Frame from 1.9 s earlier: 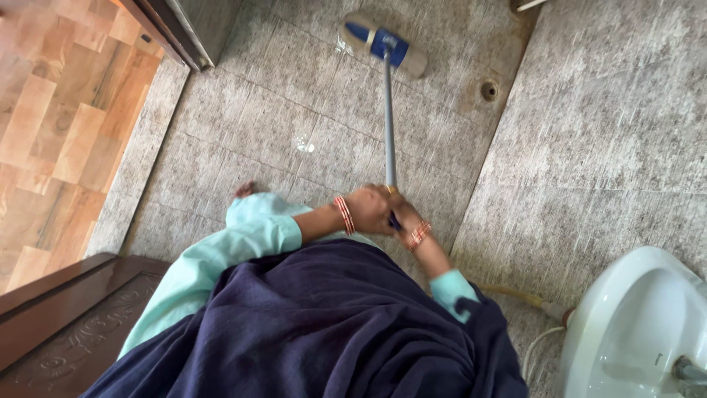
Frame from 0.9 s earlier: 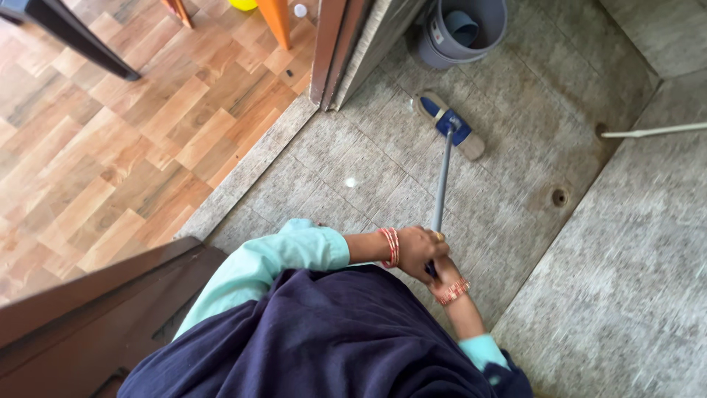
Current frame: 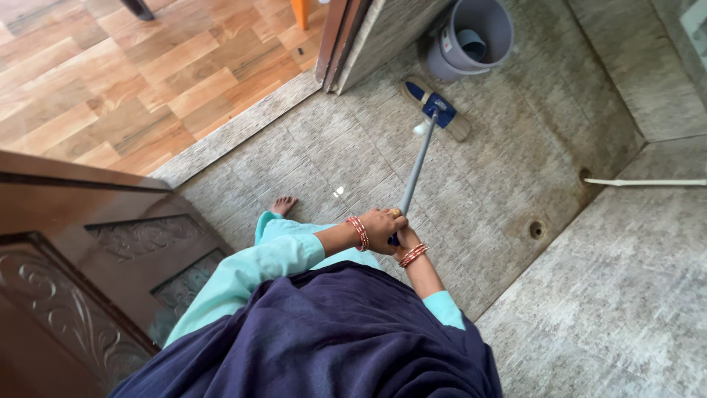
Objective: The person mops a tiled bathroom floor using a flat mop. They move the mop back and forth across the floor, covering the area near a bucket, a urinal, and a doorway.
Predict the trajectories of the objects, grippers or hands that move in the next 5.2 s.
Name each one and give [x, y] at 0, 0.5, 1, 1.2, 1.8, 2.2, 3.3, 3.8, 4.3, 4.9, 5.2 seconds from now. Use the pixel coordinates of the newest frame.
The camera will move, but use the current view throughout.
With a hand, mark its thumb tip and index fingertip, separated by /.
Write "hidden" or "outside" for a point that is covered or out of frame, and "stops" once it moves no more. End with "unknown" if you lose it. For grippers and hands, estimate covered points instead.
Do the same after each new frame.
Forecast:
flat mop with blue head and grey pole: [420, 160] [381, 173] [391, 162] [388, 160] [363, 176] [373, 176] [411, 187] [401, 211] [429, 193] [411, 219] [432, 220]
left hand: [396, 252]/[403, 225] [358, 250]/[365, 232] [352, 225]/[355, 205] [339, 227]/[338, 210] [284, 247]/[287, 235] [297, 247]/[304, 223] [317, 247]/[334, 221] [316, 266]/[320, 241] [336, 244]/[353, 221] [306, 257]/[321, 231] [336, 249]/[349, 233]
right hand: [391, 210]/[382, 211] [361, 214]/[347, 210] [359, 211]/[358, 212] [351, 219]/[349, 198] [298, 230]/[299, 223] [308, 224]/[312, 221] [338, 228]/[340, 219] [317, 245]/[322, 236] [351, 226]/[353, 223] [320, 244]/[324, 221] [350, 238]/[355, 230]

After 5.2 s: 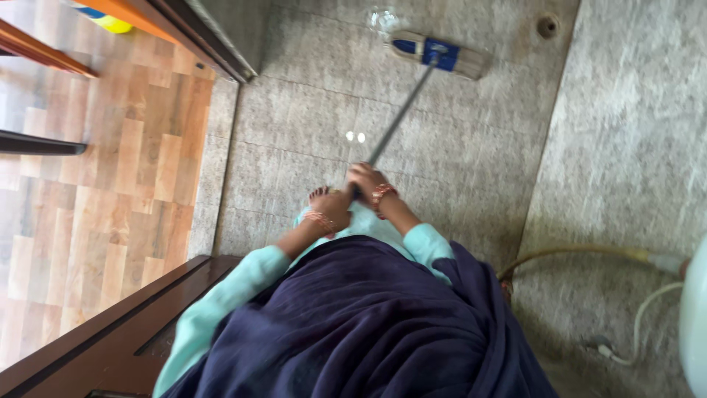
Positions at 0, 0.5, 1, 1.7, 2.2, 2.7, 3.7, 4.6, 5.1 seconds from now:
flat mop with blue head and grey pole: [402, 113] [381, 137] [404, 140] [380, 131] [461, 121] [456, 143] [480, 121] [474, 87] [476, 99]
left hand: [346, 214]/[345, 191] [368, 228]/[362, 207] [378, 208]/[375, 193] [352, 244]/[352, 205] [417, 202]/[414, 185] [429, 255]/[462, 233] [483, 229]/[492, 217] [490, 204]/[490, 164] [500, 221]/[505, 189]
right hand: [353, 191]/[350, 183] [362, 202]/[362, 198] [374, 190]/[374, 185] [336, 207]/[349, 201] [426, 183]/[418, 178] [427, 257]/[437, 242] [484, 240]/[487, 219] [454, 174]/[447, 167] [440, 187]/[434, 176]

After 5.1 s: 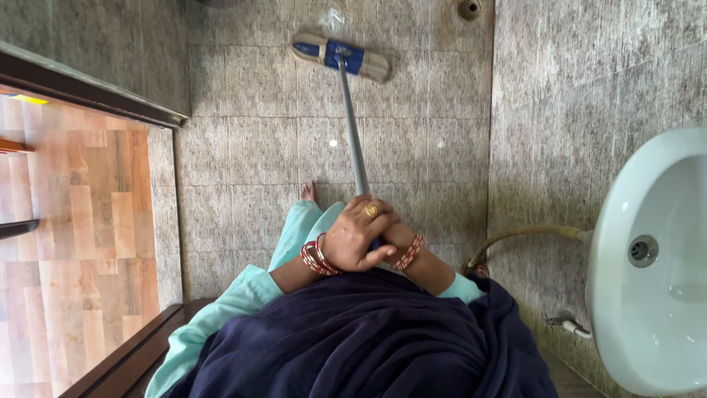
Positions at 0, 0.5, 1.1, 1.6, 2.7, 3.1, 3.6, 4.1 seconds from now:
flat mop with blue head and grey pole: [352, 127] [338, 54] [309, 10] outside outside outside outside outside
left hand: [393, 250]/[394, 214] [353, 170]/[356, 134] [328, 137]/[341, 92] [337, 69]/[336, 32] [360, 36]/outside [360, 15]/outside outside outside
right hand: [355, 216]/[350, 205] [339, 136]/[329, 144] [337, 93]/[312, 98] [336, 75]/[330, 81] [339, 43]/[338, 52] [345, 14]/[333, 21] [319, 6]/[318, 7] outside

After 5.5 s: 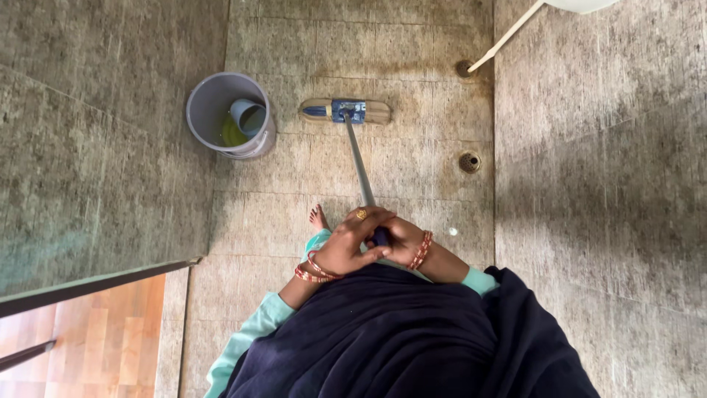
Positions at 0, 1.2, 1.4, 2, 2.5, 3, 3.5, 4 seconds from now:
flat mop with blue head and grey pole: [358, 160] [345, 176] [345, 159] [323, 220] [333, 194] [323, 276] [358, 269] [357, 354]
left hand: [386, 251]/[390, 212] [353, 279]/[353, 240] [353, 258]/[349, 227] [325, 337]/[331, 295] [333, 303]/[335, 268] [326, 394]/[329, 352] [382, 384]/[378, 345] outside
right hand: [371, 215]/[359, 219] [347, 242]/[342, 243] [339, 228]/[337, 232] [331, 286]/[325, 288] [332, 262]/[329, 265] [322, 330]/[312, 329] [363, 332]/[356, 336] outside

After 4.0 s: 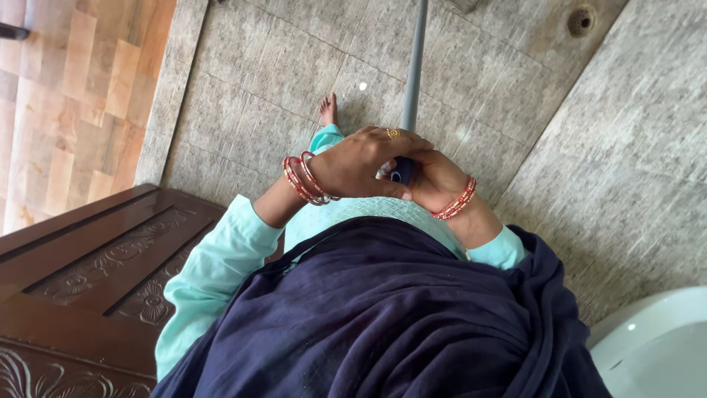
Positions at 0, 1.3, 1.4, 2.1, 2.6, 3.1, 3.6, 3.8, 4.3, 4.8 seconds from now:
flat mop with blue head and grey pole: [416, 64] [398, 56] [404, 58] [397, 121] [389, 110] [355, 145] [376, 154] [367, 182] [398, 121] [389, 137]
left hand: [405, 195]/[428, 144] [388, 167]/[400, 127] [393, 156]/[403, 118] [384, 232]/[408, 193] [344, 216]/[364, 186] [312, 242]/[333, 225] [324, 254]/[335, 236] [310, 275]/[316, 250] [346, 205]/[343, 180] [295, 238]/[309, 211]
right hand: [405, 143]/[391, 137] [387, 129]/[379, 128] [386, 126]/[382, 123] [382, 200]/[369, 188] [357, 178]/[346, 176] [314, 208]/[304, 207] [323, 217]/[317, 222] [303, 237]/[309, 227] [347, 199]/[349, 190] [308, 213]/[313, 205]

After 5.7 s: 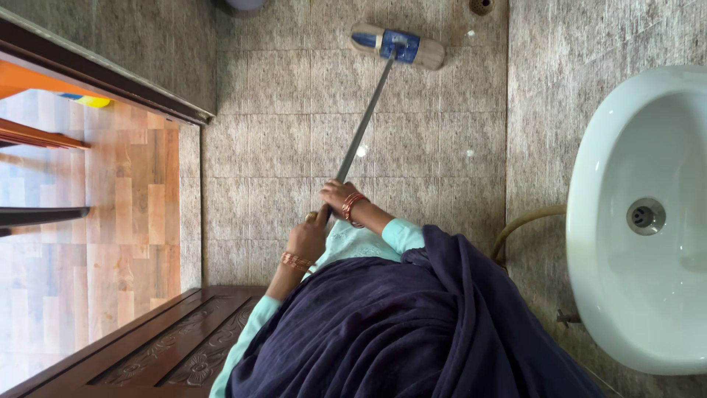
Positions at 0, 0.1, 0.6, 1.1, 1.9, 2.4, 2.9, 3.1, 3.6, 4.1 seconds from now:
flat mop with blue head and grey pole: [367, 117] [362, 127] [334, 147] [358, 63] [336, 43] [335, 40] [313, 47] [343, 53] [330, 49] [323, 37]
left hand: [320, 229]/[322, 206] [307, 240]/[311, 215] [244, 253]/[254, 223] [277, 149]/[289, 126] [221, 90]/[247, 66] [220, 80]/[246, 59] [193, 70]/[223, 55] [237, 82]/[264, 66] [204, 62]/[240, 49] [198, 42]/[231, 28]
right hand: [330, 208]/[327, 202] [320, 220]/[317, 211] [270, 233]/[267, 224] [295, 140]/[295, 132] [252, 88]/[256, 80] [256, 81]/[259, 75] [231, 74]/[236, 67] [265, 80]/[272, 74] [246, 69]/[253, 62] [236, 51]/[243, 46]

